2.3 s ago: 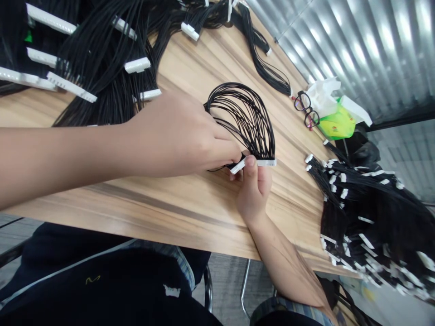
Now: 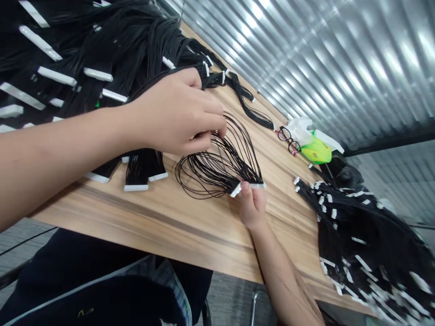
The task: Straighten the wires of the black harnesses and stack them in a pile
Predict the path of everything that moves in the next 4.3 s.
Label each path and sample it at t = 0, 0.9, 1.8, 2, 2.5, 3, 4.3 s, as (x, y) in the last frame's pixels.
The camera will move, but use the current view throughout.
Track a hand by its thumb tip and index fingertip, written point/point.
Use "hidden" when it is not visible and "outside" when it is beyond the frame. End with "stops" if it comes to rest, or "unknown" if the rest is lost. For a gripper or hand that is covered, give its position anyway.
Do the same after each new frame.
black wire harness with white connectors: (219, 161) (192, 200) (238, 155) (237, 151) (237, 151) (235, 152) (225, 160)
left hand: (212, 130)/(221, 134) (224, 170)/(220, 169) (219, 182)/(224, 180) (230, 186)/(233, 182) (236, 165)/(223, 173) (233, 176)/(226, 175) (230, 170)/(223, 172)

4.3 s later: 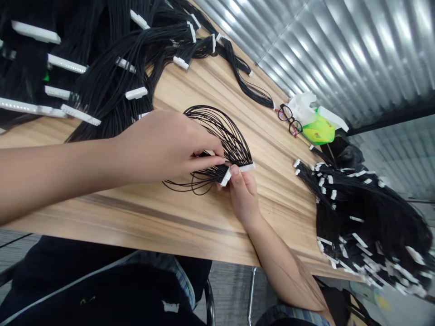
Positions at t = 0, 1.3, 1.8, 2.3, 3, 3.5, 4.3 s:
black wire harness with white connectors: (216, 145) (223, 141) (222, 139) (213, 146) (184, 189) (186, 190) (196, 177)
left hand: (222, 156)/(215, 158) (218, 165)/(214, 164) (229, 200)/(181, 187) (225, 135)/(185, 127) (222, 150)/(225, 159) (223, 151)/(221, 157) (226, 151)/(229, 151)
right hand: (233, 165)/(218, 176) (237, 166)/(222, 180) (238, 161)/(223, 172) (234, 162)/(224, 179) (224, 185)/(202, 195) (227, 180)/(203, 193) (233, 170)/(209, 177)

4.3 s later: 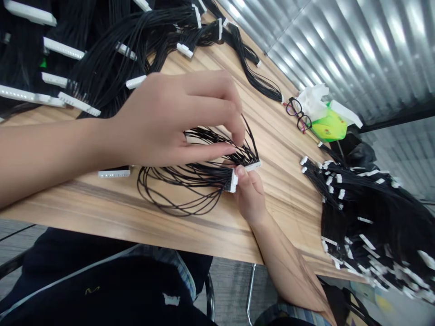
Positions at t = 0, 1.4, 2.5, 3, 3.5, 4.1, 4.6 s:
black wire harness with white connectors: (198, 172) (197, 158) (187, 180) (220, 134) (217, 131) (214, 130) (231, 122)
left hand: (230, 144)/(233, 145) (225, 106)/(205, 110) (239, 152)/(219, 129) (223, 156)/(214, 155) (219, 155)/(215, 158) (215, 161)/(208, 156) (248, 176)/(180, 153)
right hand: (237, 165)/(211, 172) (226, 168)/(216, 188) (226, 174)/(210, 187) (238, 162)/(224, 179) (234, 163)/(223, 180) (230, 164)/(220, 181) (241, 147)/(232, 166)

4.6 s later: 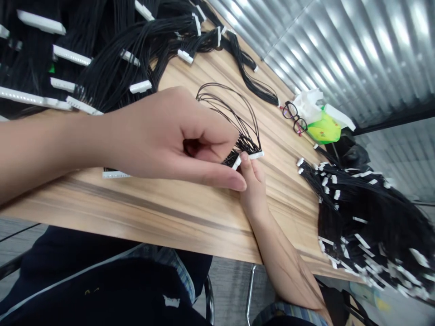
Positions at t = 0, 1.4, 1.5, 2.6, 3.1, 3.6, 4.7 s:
black wire harness with white connectors: (230, 125) (178, 190) (178, 190) (229, 134) (225, 131) (223, 133) (186, 178)
left hand: (246, 175)/(182, 154) (228, 156)/(223, 161) (224, 156)/(221, 161) (225, 160)/(222, 162) (221, 160)/(219, 162) (231, 162)/(191, 157) (226, 141)/(238, 156)
right hand: (240, 149)/(231, 166) (216, 184)/(209, 204) (215, 185)/(212, 207) (242, 166)/(222, 176) (235, 169)/(221, 184) (236, 159)/(226, 174) (223, 177)/(204, 186)

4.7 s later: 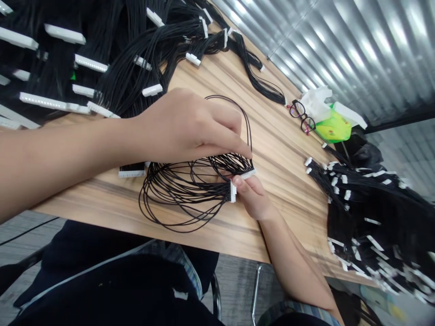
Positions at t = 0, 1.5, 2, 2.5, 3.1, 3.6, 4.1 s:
black wire harness with white connectors: (196, 177) (227, 139) (233, 136) (234, 136) (229, 145) (216, 145) (216, 151)
left hand: (236, 141)/(247, 155) (232, 150)/(223, 154) (244, 149)/(222, 160) (233, 150)/(229, 159) (238, 159)/(198, 150) (233, 129)/(193, 124) (230, 151)/(218, 153)
right hand: (232, 176)/(213, 185) (243, 161)/(227, 172) (248, 162)/(227, 165) (250, 155)/(236, 173) (237, 157)/(229, 177) (239, 156)/(229, 175) (238, 159)/(226, 174)

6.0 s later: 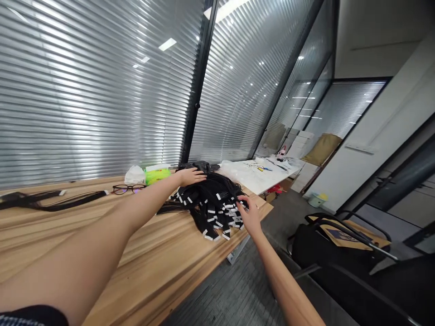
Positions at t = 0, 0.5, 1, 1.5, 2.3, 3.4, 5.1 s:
left hand: (204, 187)/(208, 179) (61, 269)/(75, 246) unknown

